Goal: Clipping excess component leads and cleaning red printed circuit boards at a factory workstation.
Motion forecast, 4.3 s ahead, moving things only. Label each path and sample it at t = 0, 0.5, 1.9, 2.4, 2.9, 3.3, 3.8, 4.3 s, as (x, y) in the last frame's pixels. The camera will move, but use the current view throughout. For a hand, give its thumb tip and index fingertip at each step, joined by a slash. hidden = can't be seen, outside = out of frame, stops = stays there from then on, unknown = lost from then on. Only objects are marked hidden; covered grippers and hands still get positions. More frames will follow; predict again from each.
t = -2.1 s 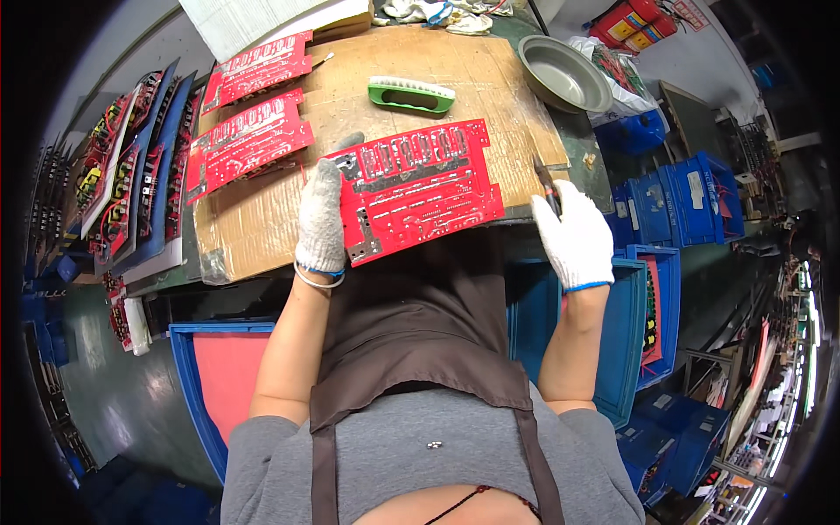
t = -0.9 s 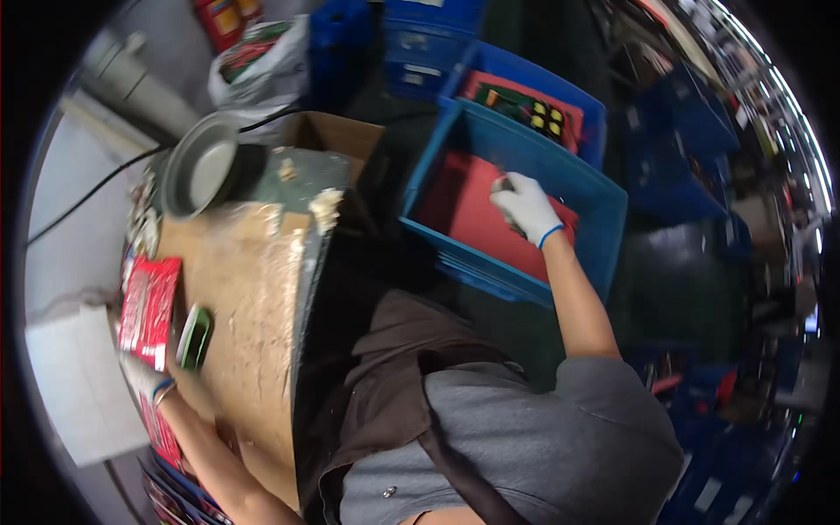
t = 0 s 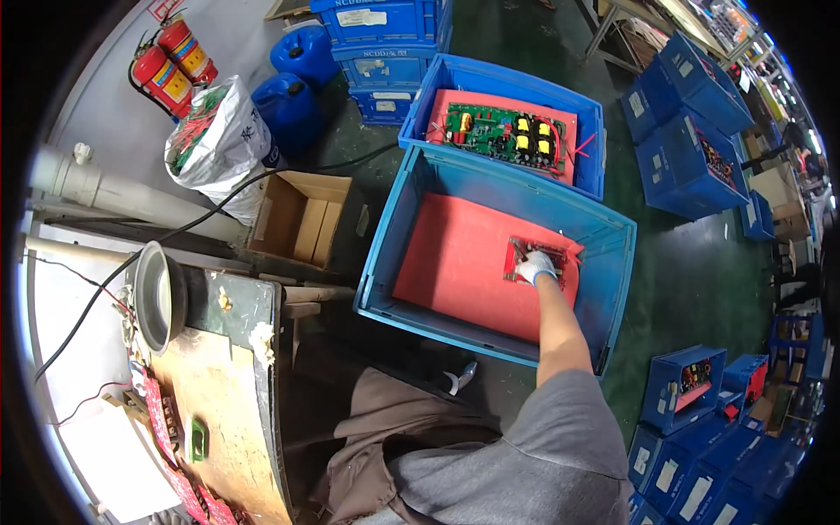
red printed circuit board: (535, 262) (332, 312) (205, 496) (214, 496) (232, 508) (225, 508) (225, 505) (207, 499)
black and red cutting pliers: (525, 261) (407, 327) (179, 467) (207, 471) (217, 453) (298, 316) (312, 302) (260, 351)
left hand: outside/(153, 524) (282, 442)/(230, 397) (191, 502)/(181, 498) (200, 507)/(186, 502) outside/(191, 516) outside/(186, 512) outside/(186, 510) (189, 518)/(176, 504)
right hand: (507, 268)/(513, 265) (370, 362)/(358, 323) (200, 457)/(153, 466) (235, 489)/(228, 479) (251, 476)/(245, 466) (328, 334)/(294, 313) (343, 312)/(306, 291) (290, 359)/(241, 346)

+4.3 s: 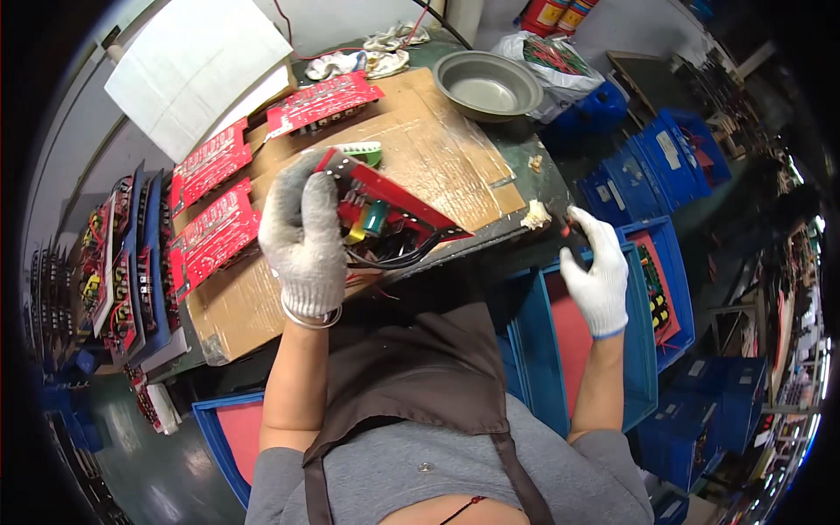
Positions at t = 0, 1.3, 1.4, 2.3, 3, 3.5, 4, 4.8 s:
red printed circuit board: (387, 207) (370, 256) (371, 255) (360, 255) (291, 258) (280, 261) (294, 274) (326, 259)
black and red cutting pliers: (568, 230) (487, 269) (495, 259) (464, 300) (563, 241) (560, 247) (544, 241) (328, 237)
left hand: (312, 180)/(321, 154) (303, 198)/(322, 177) (301, 199)/(320, 178) (292, 203)/(311, 182) (213, 240)/(235, 198) (204, 253)/(222, 226) (224, 291)/(246, 269) (275, 273)/(279, 242)
right hand: (569, 255)/(571, 214) (497, 321)/(461, 312) (501, 313)/(467, 300) (474, 321)/(456, 291) (567, 265)/(573, 243) (551, 269)/(559, 239) (527, 268)/(535, 236) (356, 255)/(318, 215)

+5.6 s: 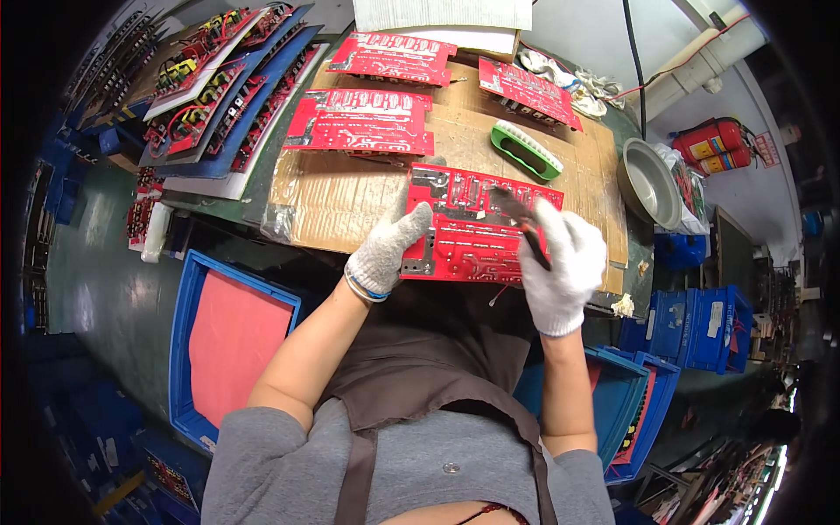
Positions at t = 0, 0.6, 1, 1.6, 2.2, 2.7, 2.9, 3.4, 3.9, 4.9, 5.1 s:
red printed circuit board: (479, 226) (463, 219) (475, 232) (466, 220) (473, 231) (475, 230) (474, 232) (475, 231) (480, 231) (486, 225) (481, 224)
black and red cutting pliers: (522, 220) (631, 351) (626, 342) (620, 345) (565, 285) (548, 245) (546, 243) (547, 240) (543, 245) (619, 344) (624, 341)
left hand: (427, 207)/(431, 178) (383, 192)/(408, 182) (410, 202)/(420, 182) (388, 192)/(410, 180) (408, 205)/(418, 184) (414, 207)/(420, 179) (413, 208)/(419, 181) (414, 207)/(420, 180) (418, 203)/(423, 176) (417, 202)/(432, 186) (410, 201)/(427, 184)
right hand: (528, 244)/(538, 207) (618, 366)/(639, 350) (614, 364)/(639, 342) (603, 360)/(635, 342) (564, 308)/(580, 267) (557, 270)/(557, 226) (557, 265)/(553, 225) (553, 263)/(557, 221) (549, 267)/(551, 230) (612, 358)/(632, 341) (613, 357)/(634, 336)

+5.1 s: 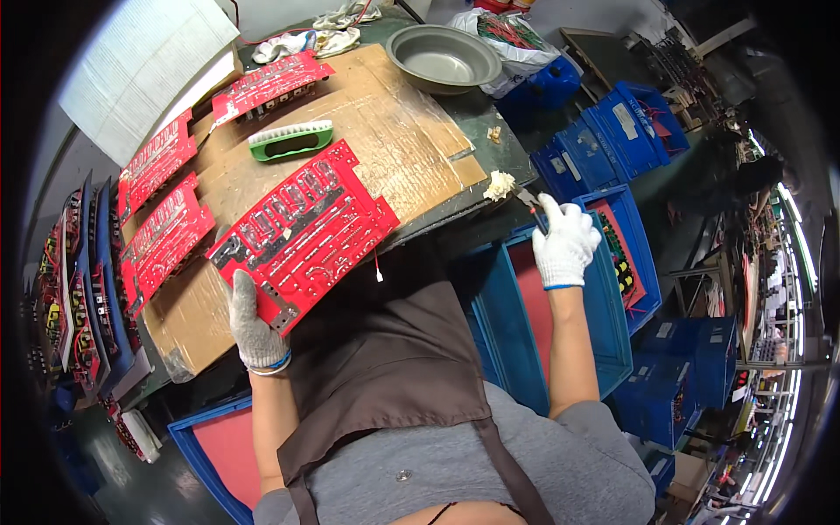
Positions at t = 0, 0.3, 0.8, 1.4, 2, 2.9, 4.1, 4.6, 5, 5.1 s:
black and red cutting pliers: (535, 210) (509, 211) (350, 223) (351, 218) (349, 228) (355, 221) (499, 231) (343, 222) stops
left hand: (229, 273)/(240, 241) (225, 273)/(239, 224) (228, 269)/(250, 221) (229, 265)/(250, 218) (225, 261)/(249, 219) (225, 263)/(249, 220) (222, 265)/(239, 225) (228, 261)/(251, 218) stops
right hand: (538, 231)/(542, 198) (507, 233)/(508, 195) (389, 238)/(346, 199) (388, 231)/(343, 195) (383, 249)/(346, 208) (379, 240)/(346, 207) (495, 255)/(498, 215) (377, 241)/(340, 201) (383, 236)/(344, 198) (383, 236)/(343, 199)

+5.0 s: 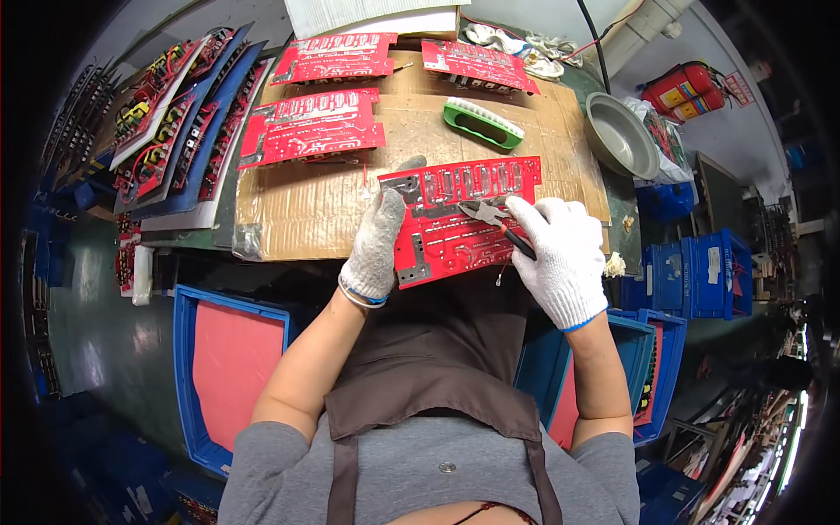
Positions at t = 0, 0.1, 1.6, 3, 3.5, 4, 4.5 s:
red printed circuit board: (461, 218) (461, 218) (468, 194) (468, 194) (468, 194) (480, 205) (480, 215)
black and red cutting pliers: (500, 220) (497, 222) (501, 286) (480, 341) (567, 261) (557, 253) (548, 250)
left hand: (387, 189)/(415, 167) (388, 188)/(417, 167) (444, 247)/(440, 242) (451, 301)/(441, 283) (383, 143)/(374, 147) (407, 177)/(409, 171) (401, 191)/(406, 181)
right hand: (517, 252)/(511, 203) (518, 253)/(509, 203) (522, 306)/(521, 266) (489, 369)/(451, 344) (548, 328)/(550, 260) (554, 292)/(577, 245) (555, 280)/(564, 243)

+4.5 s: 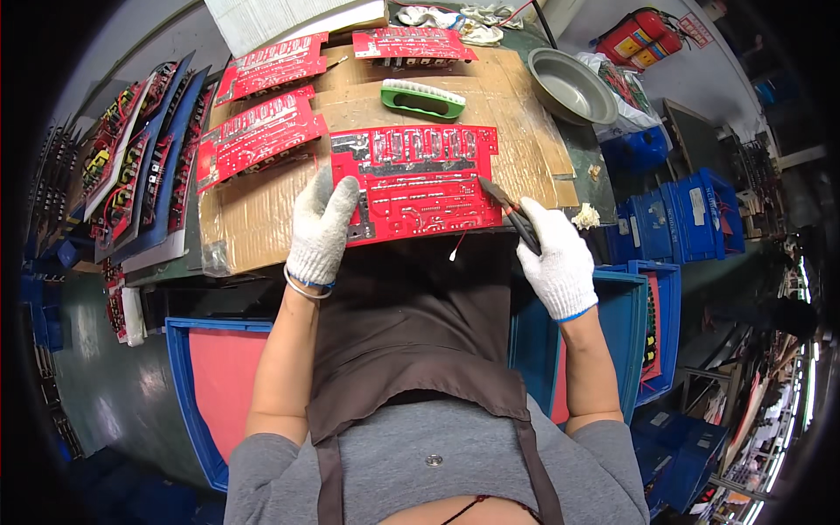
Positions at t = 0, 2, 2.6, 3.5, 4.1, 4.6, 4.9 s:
black and red cutting pliers: (511, 211) (514, 253) (511, 257) (524, 256) (505, 249) (513, 245) (525, 243)
left hand: (348, 179)/(354, 169) (331, 177)/(345, 180) stops
right hand: (524, 241)/(526, 200) (511, 286)/(527, 242) (510, 289)/(521, 247) (518, 282)/(537, 242) (511, 283)/(520, 237) (521, 277)/(519, 235) (527, 268)/(536, 229)

